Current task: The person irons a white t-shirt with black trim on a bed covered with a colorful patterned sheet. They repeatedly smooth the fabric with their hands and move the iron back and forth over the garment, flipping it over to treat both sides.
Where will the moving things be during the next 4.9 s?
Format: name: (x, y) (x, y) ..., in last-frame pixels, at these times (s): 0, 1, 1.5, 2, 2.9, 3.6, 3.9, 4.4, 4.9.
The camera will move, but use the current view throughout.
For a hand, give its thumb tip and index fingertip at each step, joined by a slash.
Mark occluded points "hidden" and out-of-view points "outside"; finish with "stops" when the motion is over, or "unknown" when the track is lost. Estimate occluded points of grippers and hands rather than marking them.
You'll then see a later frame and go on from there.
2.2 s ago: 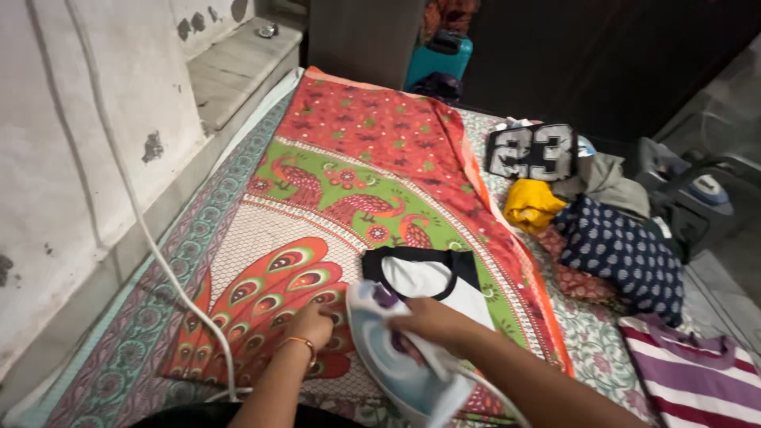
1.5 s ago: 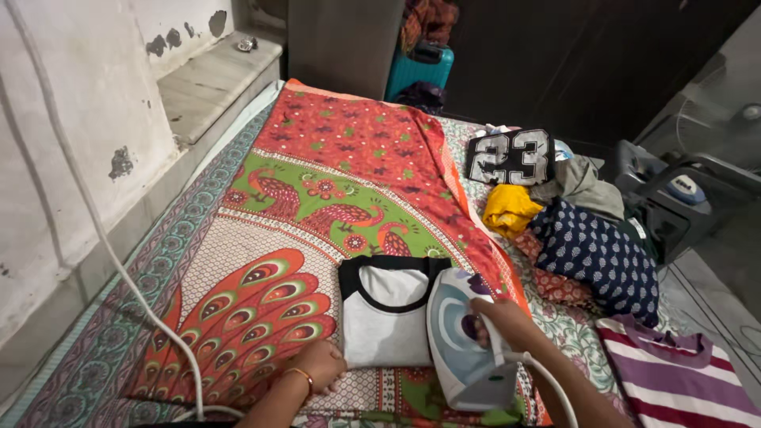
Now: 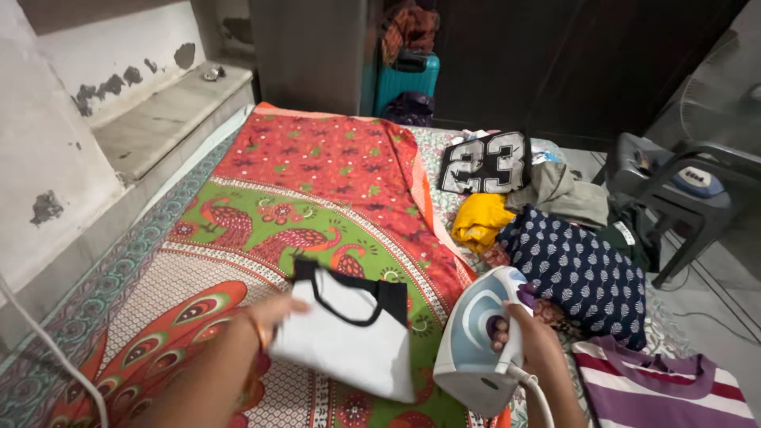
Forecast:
white and blue steam iron: (485, 340) (435, 347) (319, 347) (304, 326) (316, 315) (330, 322) (333, 312) (350, 324) (353, 310)
white t-shirt with black trim: (347, 332) (296, 324) stops
left hand: (310, 308)/(321, 309) (286, 381)/(272, 346) (276, 388)/(257, 350) (272, 385)/(251, 348) (272, 385)/(253, 344) (288, 390)/(287, 351) (288, 392)/(288, 352) (282, 387)/(283, 352) (284, 390)/(281, 349)
right hand: (508, 304)/(502, 312) (441, 327)/(446, 340) (310, 321)/(325, 334) (292, 299)/(305, 314) (302, 286)/(315, 301) (320, 293)/(333, 301) (320, 286)/(337, 299) (342, 298)/(356, 308) (346, 284)/(359, 297)

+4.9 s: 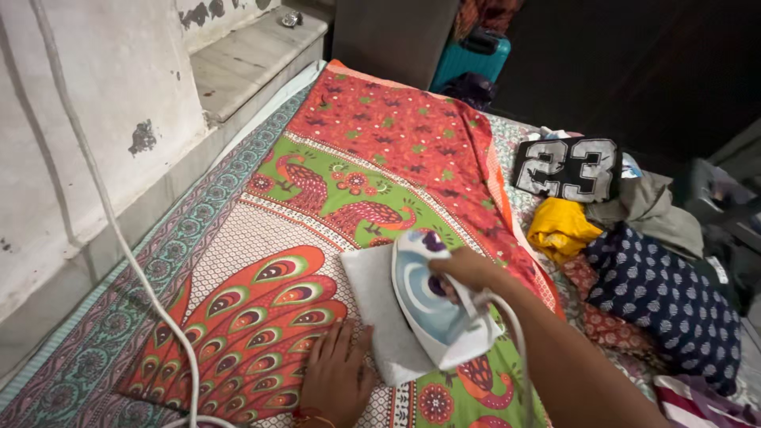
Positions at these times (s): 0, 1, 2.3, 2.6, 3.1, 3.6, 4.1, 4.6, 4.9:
white and blue steam iron: (439, 296) (460, 289) (498, 342) (525, 372) (570, 349) (580, 341) (593, 339) (578, 351) (482, 349)
white t-shirt with black trim: (390, 311) (390, 311) (390, 311) (390, 311) (410, 303) (406, 290) (419, 216) (400, 307) (383, 305)
left hand: (366, 367)/(366, 325) (366, 363)/(366, 321) (362, 362)/(362, 317) (362, 340)/(341, 305) (353, 306)/(356, 304) (380, 265)/(380, 268) (411, 251)/(427, 227) (329, 351)/(314, 321) (329, 345)/(322, 343)
right hand: (435, 268)/(447, 284) (457, 256)/(467, 273) (498, 307)/(505, 326) (529, 336)/(535, 355) (588, 326)/(583, 347) (598, 322)/(594, 333) (611, 322)/(603, 337) (593, 323)/(581, 331) (495, 337)/(495, 355)

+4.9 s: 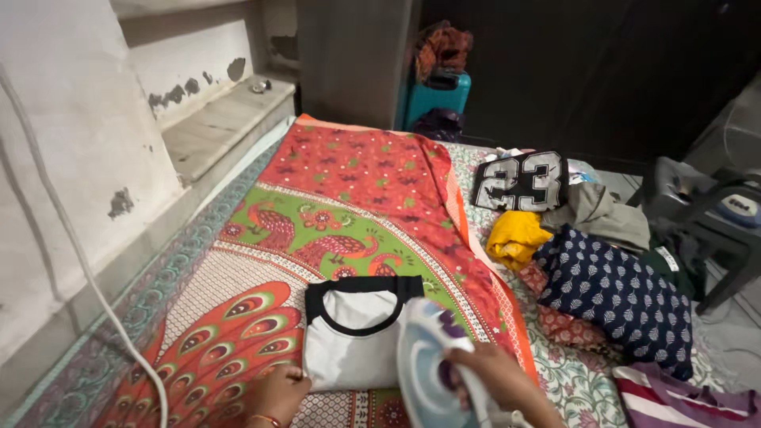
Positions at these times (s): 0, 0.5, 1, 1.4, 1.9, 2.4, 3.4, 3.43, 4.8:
white and blue steam iron: (440, 365) (451, 347) (444, 339) (448, 331) (442, 328) (445, 318) (448, 318) (450, 317) (549, 414)
white t-shirt with black trim: (359, 335) (364, 334) (378, 339) (384, 342) (381, 343) (380, 344) (384, 347) (384, 348) (375, 336)
left hand: (306, 381)/(302, 380) (306, 361)/(298, 360) (388, 284)/(383, 290) (404, 279)/(393, 285) (398, 280)/(395, 289) (397, 279)/(394, 289) (397, 278)/(395, 284) (397, 279)/(396, 285) (316, 390)/(305, 402)
right hand: (449, 352)/(454, 370) (455, 321)/(460, 341) (450, 327)/(467, 322) (453, 329)/(464, 323) (447, 320)/(456, 317) (447, 303)/(459, 301) (446, 296)/(455, 293) (446, 294)/(455, 292) (542, 374)/(545, 392)

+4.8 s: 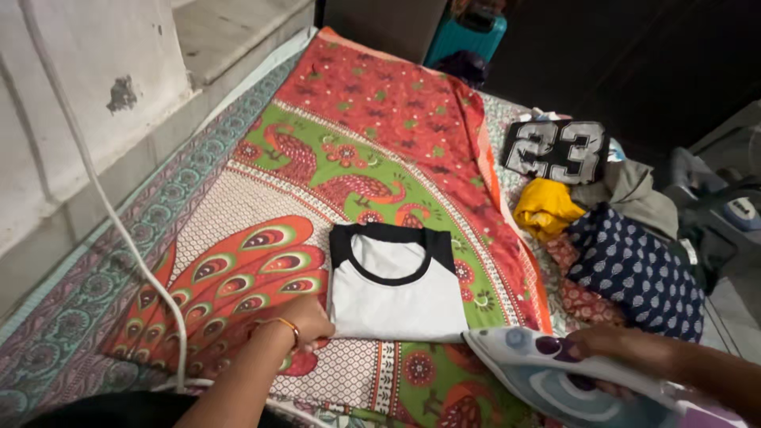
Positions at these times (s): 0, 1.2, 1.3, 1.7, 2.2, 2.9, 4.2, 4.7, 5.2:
white and blue steam iron: (568, 380) (597, 372) (603, 372) (593, 361) (578, 349) (560, 353) (523, 313) (533, 345) (588, 373)
right hand: (570, 344)/(564, 360) (599, 348)/(603, 355) (595, 342)/(599, 352) (591, 329)/(598, 346) (571, 317)/(584, 343) (571, 340)/(567, 339) (511, 306)/(514, 309) (531, 338)/(532, 343) (604, 375)/(594, 363)

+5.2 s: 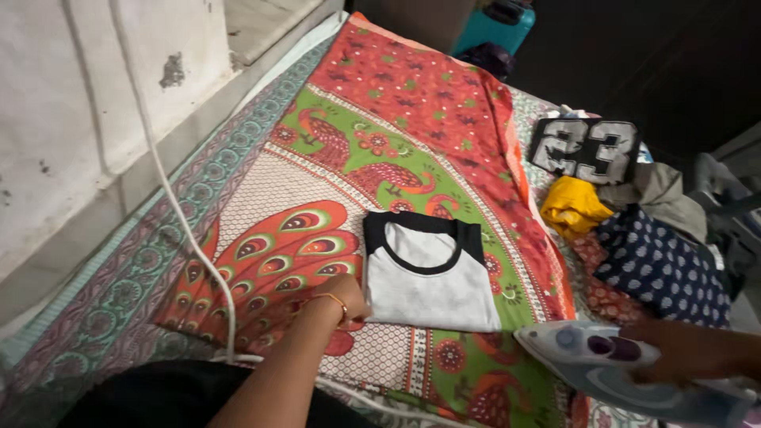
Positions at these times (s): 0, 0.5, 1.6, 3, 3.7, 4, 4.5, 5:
white and blue steam iron: (618, 371) (588, 365) (454, 303) (408, 284) (428, 314) (440, 319) (435, 308) (417, 280)
left hand: (362, 316)/(351, 315) (341, 303)/(334, 296) (326, 271)/(316, 278) (314, 257)/(308, 258) (311, 261)/(307, 264) (312, 266)/(305, 269) (314, 274)/(308, 273) (321, 279)/(312, 278)
right hand: (636, 373)/(625, 362) (611, 379)/(609, 351) (470, 298)/(474, 281) (417, 275)/(424, 259) (441, 310)/(447, 292) (453, 315)/(462, 301) (446, 297)/(459, 287) (429, 269)/(441, 261)

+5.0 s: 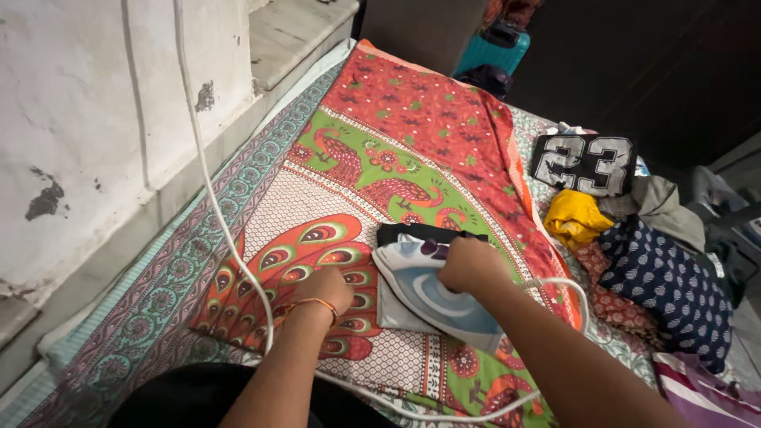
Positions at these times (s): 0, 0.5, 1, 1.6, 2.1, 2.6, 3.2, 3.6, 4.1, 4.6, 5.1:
white and blue steam iron: (438, 287) (446, 309) (457, 307) (475, 327) (537, 334) (520, 332) (509, 282) (509, 295) (510, 328) (502, 280) (582, 332)
white t-shirt with black trim: (422, 281) (422, 281) (422, 281) (422, 281) (422, 281) (443, 279) (436, 267) (437, 267) (441, 269) (437, 264) (452, 277)
left hand: (344, 287)/(335, 287) (343, 288)/(335, 289) (342, 290)/(334, 290) (365, 308)/(354, 303) (383, 322)/(376, 322) (380, 323)/(367, 318) (384, 311)/(378, 316) (383, 315)/(375, 326) (382, 319)/(376, 330) (385, 319)/(378, 326) (380, 321)/(373, 332)
right hand: (449, 275)/(459, 268) (458, 299)/(465, 287) (474, 293)/(484, 285) (489, 317)/(497, 305) (552, 324)/(565, 330) (526, 296)/(535, 315) (513, 250)/(520, 269) (511, 266)/(517, 282) (510, 298)/(523, 321) (505, 249)/(511, 267) (587, 330)/(586, 312)

